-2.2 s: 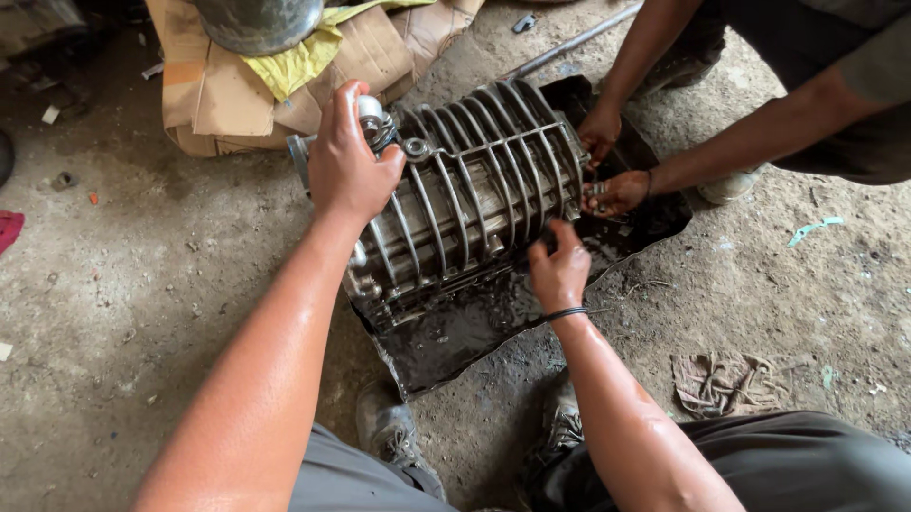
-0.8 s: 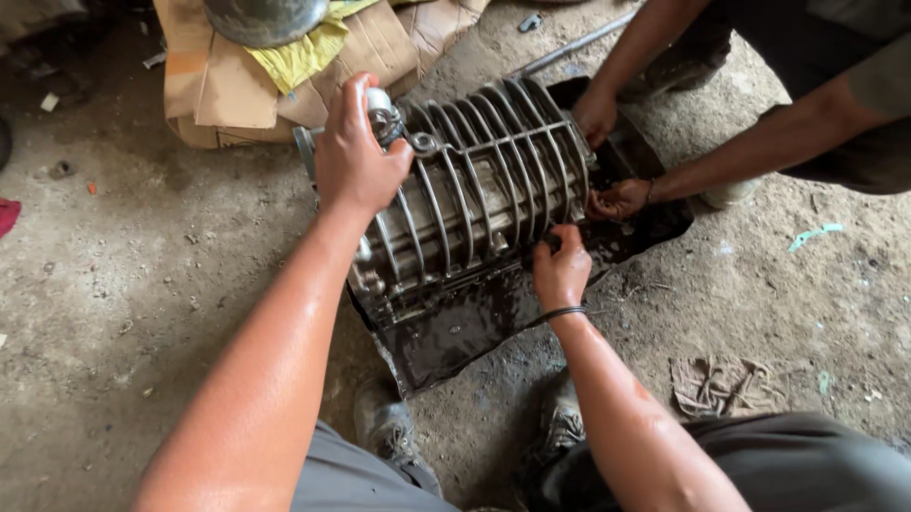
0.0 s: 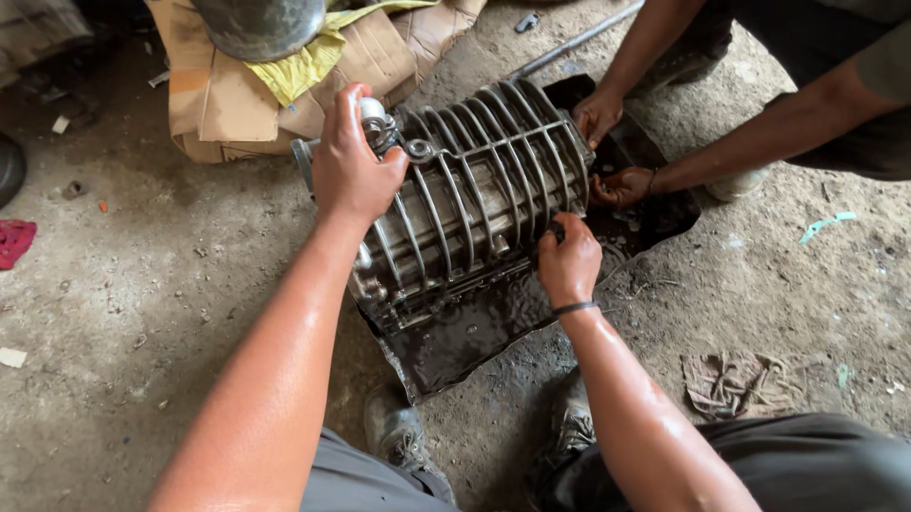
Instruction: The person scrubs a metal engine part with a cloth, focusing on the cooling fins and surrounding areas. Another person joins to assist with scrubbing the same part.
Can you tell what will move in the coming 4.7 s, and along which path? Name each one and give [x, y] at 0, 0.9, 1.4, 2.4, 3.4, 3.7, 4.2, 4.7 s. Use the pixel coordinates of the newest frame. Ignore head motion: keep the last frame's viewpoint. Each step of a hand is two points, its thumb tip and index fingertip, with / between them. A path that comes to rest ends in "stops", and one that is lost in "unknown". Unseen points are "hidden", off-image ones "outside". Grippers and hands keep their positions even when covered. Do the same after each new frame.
dark oily scrubbing cloth: [557, 230] [554, 223] [558, 255] [522, 291] [449, 114] [443, 129] [432, 113] [446, 128]
right hand: [552, 232]/[561, 215] [551, 230]/[560, 213] [548, 261]/[558, 255] [509, 319]/[510, 302] [451, 141]/[458, 91] [454, 131]/[439, 113] [435, 105]/[435, 108] [452, 127]/[450, 124]

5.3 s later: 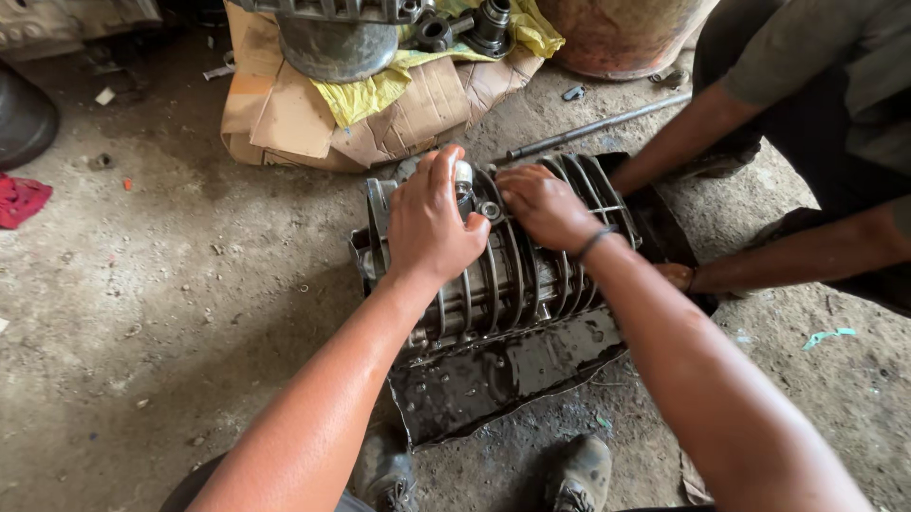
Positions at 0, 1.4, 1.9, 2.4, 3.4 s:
dark oily scrubbing cloth: [507, 195] [509, 177] [516, 198] [502, 176] [505, 182]
right hand: [505, 193]/[500, 184] [513, 189]/[500, 166] [523, 209]/[507, 188] [508, 179]/[495, 163] [508, 183]/[501, 172]

